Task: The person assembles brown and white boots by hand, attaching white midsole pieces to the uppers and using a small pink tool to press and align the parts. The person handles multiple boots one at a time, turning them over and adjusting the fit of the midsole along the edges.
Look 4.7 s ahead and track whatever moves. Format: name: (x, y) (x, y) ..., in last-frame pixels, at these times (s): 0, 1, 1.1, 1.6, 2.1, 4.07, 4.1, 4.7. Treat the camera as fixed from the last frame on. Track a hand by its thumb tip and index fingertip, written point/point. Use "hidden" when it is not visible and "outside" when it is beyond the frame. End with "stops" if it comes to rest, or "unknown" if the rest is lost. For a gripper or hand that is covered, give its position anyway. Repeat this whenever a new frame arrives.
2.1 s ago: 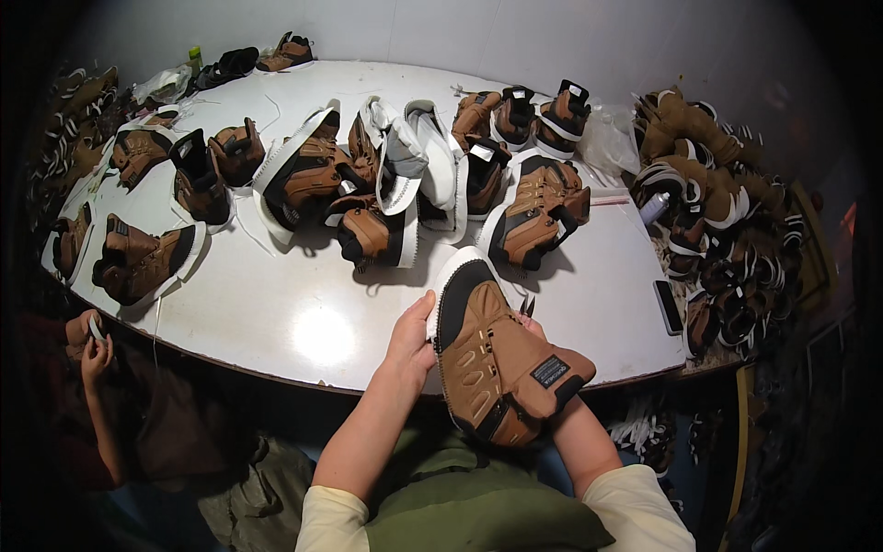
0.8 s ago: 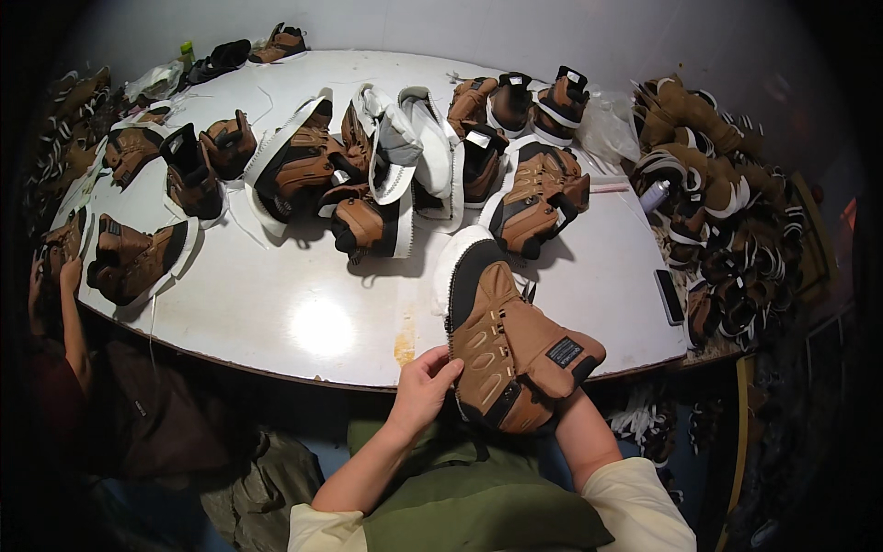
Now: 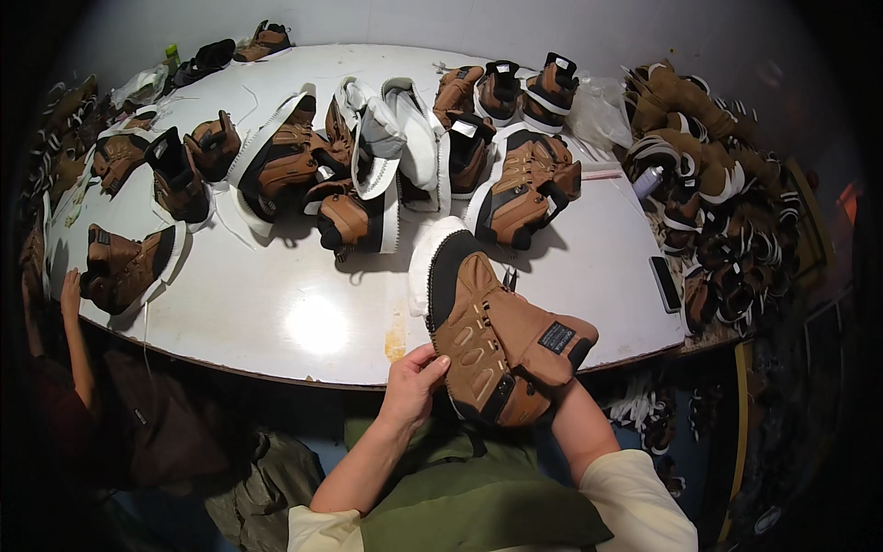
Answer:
brown and black boot with white edge strip: (497, 328) (477, 317) (476, 318) (483, 323) (423, 309) (643, 341) stops
small pink thread snips: (510, 280) hidden hidden hidden (501, 286) (693, 361) (693, 361) (679, 367)
left hand: (447, 358)/(454, 341) (427, 331)/(432, 320) (427, 330)/(432, 320) (424, 324)/(432, 317) (440, 318)/(442, 291) (577, 311)/(577, 283) (593, 320)/(596, 286) (614, 305)/(611, 303)
right hand: (503, 292)/(484, 296) (518, 312)/(492, 315) (517, 313)/(492, 315) (521, 314)/(496, 317) (479, 286)/(462, 283) (666, 360)/(663, 347) (665, 358)/(662, 347) (646, 360)/(650, 349)

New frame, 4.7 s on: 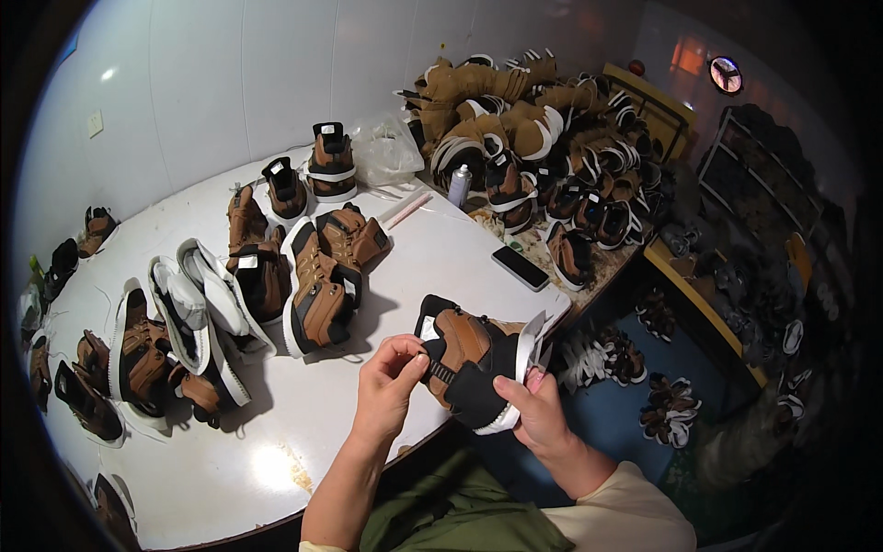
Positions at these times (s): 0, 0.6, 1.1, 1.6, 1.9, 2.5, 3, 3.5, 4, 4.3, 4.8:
brown and black boot with white edge strip: (476, 364) (489, 362) (488, 361) (484, 360) (488, 350) (470, 358) (456, 366) (451, 365) (365, 391) (243, 441) (252, 428)
small pink thread snips: (538, 366) (541, 382) (537, 381) (535, 383) (528, 383) (518, 386) (520, 378) (513, 374) (503, 383) (438, 308) (414, 263)
left hand: (426, 358)/(424, 355) (433, 363)/(431, 359) (431, 363)/(430, 359) (426, 365)/(424, 361) (437, 384)/(434, 365) (439, 392)/(442, 386) (410, 379)/(408, 381) (410, 383)/(401, 361) (304, 413)/(282, 376) (200, 482)/(181, 445) (246, 490)/(221, 470)
right hand: (495, 382)/(495, 369) (498, 396)/(505, 374) (493, 399)/(503, 377) (487, 398)/(497, 378) (478, 393)/(491, 395) (467, 408)/(478, 400) (471, 399)/(488, 394) (466, 397)/(473, 379) (464, 400)/(459, 410) (430, 315)/(439, 317) (390, 234)/(387, 230)

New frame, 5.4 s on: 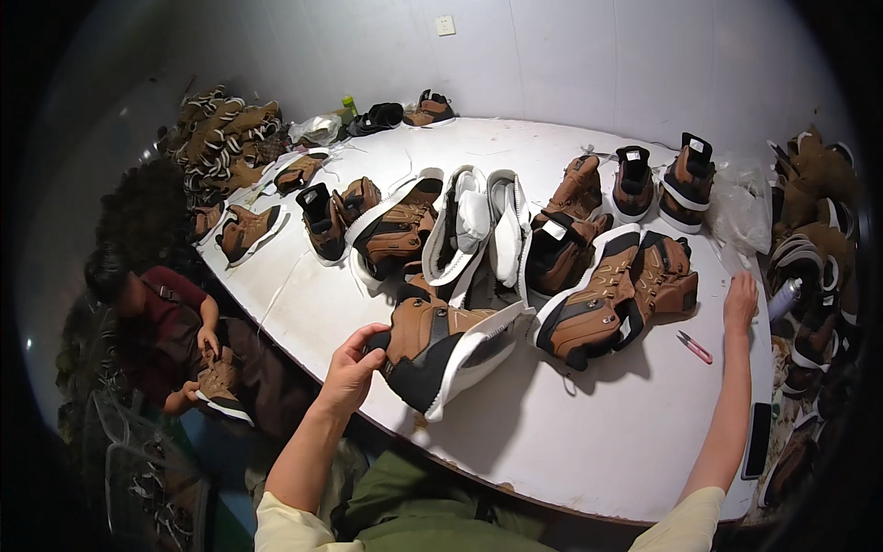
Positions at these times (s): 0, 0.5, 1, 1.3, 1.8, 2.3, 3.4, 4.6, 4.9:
brown and black boot with white edge strip: (441, 348) (421, 354) (418, 354) (414, 368) (408, 363) stops
curled white sheet of red stickers: (740, 265) (611, 361) (470, 394) (432, 399) (424, 410) (401, 411) (450, 435) (526, 482) (506, 468)
left hand: (382, 351)/(385, 327) (378, 349)/(389, 321) (382, 347)/(390, 326) (384, 365)/(391, 340) (382, 367)/(385, 337) (375, 371)/(376, 345) (383, 391)/(387, 371) (462, 409)/(471, 399) (444, 400)/(449, 389)
right hand: (734, 281)/(735, 275) (673, 314)/(663, 287) (482, 338)/(468, 335) (437, 351)/(428, 347) (422, 361)/(414, 358) (385, 364)/(390, 349) (396, 394)/(393, 367) (482, 419)/(485, 389) (462, 407)/(461, 379)

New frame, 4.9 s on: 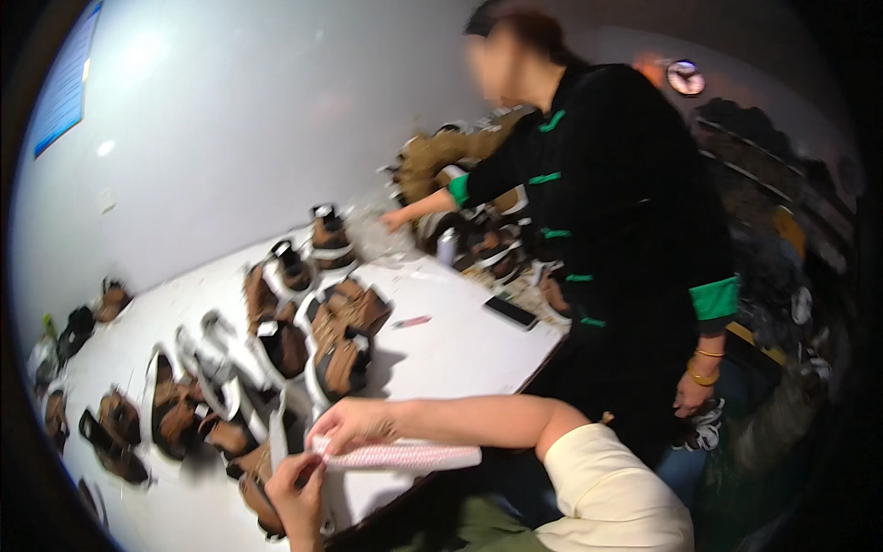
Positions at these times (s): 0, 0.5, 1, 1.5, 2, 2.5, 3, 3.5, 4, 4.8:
brown and black boot with white edge strip: (269, 476) (269, 476) (269, 476) (269, 476) (269, 476) (269, 476) (269, 476) (269, 476) (269, 476) (285, 458)
curled white sheet of red stickers: (397, 455) (399, 451) (405, 454) (398, 454) (417, 442) (424, 436) (422, 430) (427, 394) (434, 392) (434, 392)
left hand: (321, 466)/(315, 458) (337, 461)/(331, 451) (336, 465)/(330, 457) (327, 467)/(322, 461) (351, 456)/(344, 446) (366, 444)/(365, 440) (370, 443)/(367, 440) (363, 505)/(358, 503) (296, 550)/(293, 546) (276, 524)/(270, 521)
right hand: (333, 454)/(313, 446) (340, 449)/(323, 441) (342, 455)/(325, 449) (337, 460)/(318, 453) (358, 448)/(338, 442) (374, 436)/(356, 430) (377, 437)/(356, 430) (392, 393)/(378, 392) (337, 501)/(332, 482) (308, 459)/(296, 452)

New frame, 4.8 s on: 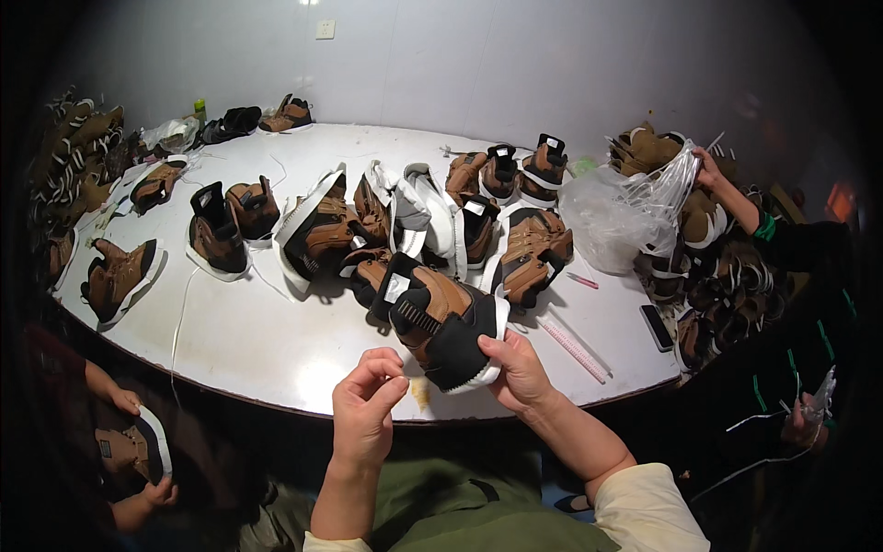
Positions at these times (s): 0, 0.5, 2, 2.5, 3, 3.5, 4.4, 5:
brown and black boot with white edge strip: (448, 326) (477, 309) (489, 311) (496, 303) (506, 307) (542, 292) (645, 322) (668, 323)
left hand: (405, 385)/(400, 378) (453, 363)/(451, 362) (453, 350)/(451, 349) (456, 346)/(429, 331) (476, 351)/(425, 311) (476, 339)/(457, 284) (585, 359)/(601, 335) (611, 356)/(623, 338)
right hand: (479, 338)/(463, 326) (484, 358)/(475, 346) (466, 376)/(463, 373) (466, 375)/(466, 374) (481, 380)/(481, 379) (508, 373)/(498, 377) (616, 388)/(614, 379) (641, 360)/(658, 333)

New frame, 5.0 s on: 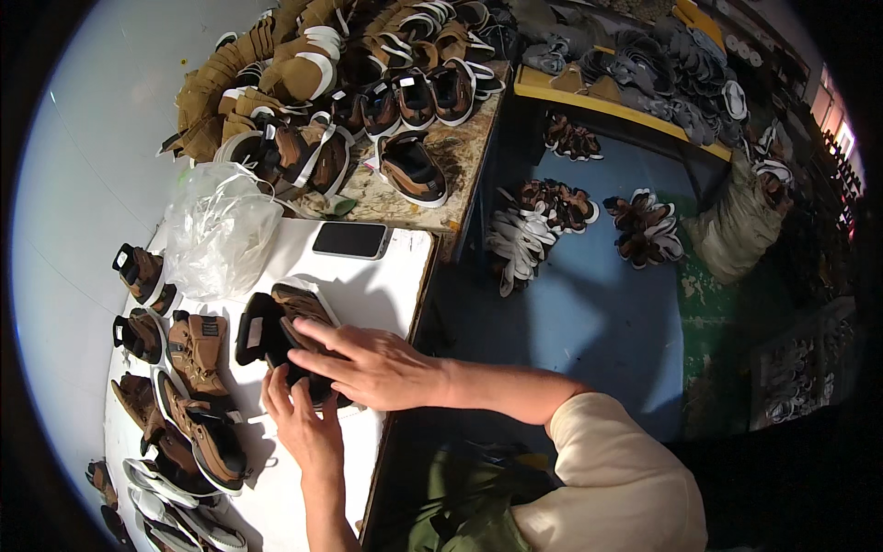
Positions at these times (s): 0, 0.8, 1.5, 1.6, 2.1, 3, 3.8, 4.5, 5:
brown and black boot with white edge strip: (292, 338) (296, 261) (361, 177) (353, 182) (306, 236) stops
brown and black boot with white edge strip: (204, 436) (204, 436) (204, 436) (204, 436) (205, 430) (236, 521) (249, 538) (278, 542) outside
left hand: (326, 398)/(304, 383) (310, 432)/(293, 417) (320, 519)/(304, 515) (315, 533)/(301, 529) (251, 479)/(229, 471) (299, 549)/(279, 535) (258, 550)/(252, 534) outside/(262, 544) outside/(269, 545)
right hand: (340, 384)/(303, 355) (361, 320)/(358, 287) (359, 184)/(354, 163) (353, 187)/(347, 166) (225, 438)/(232, 427) (274, 515)/(273, 501) (341, 537)/(330, 523) (267, 500)/(279, 509) (261, 520)/(269, 536)

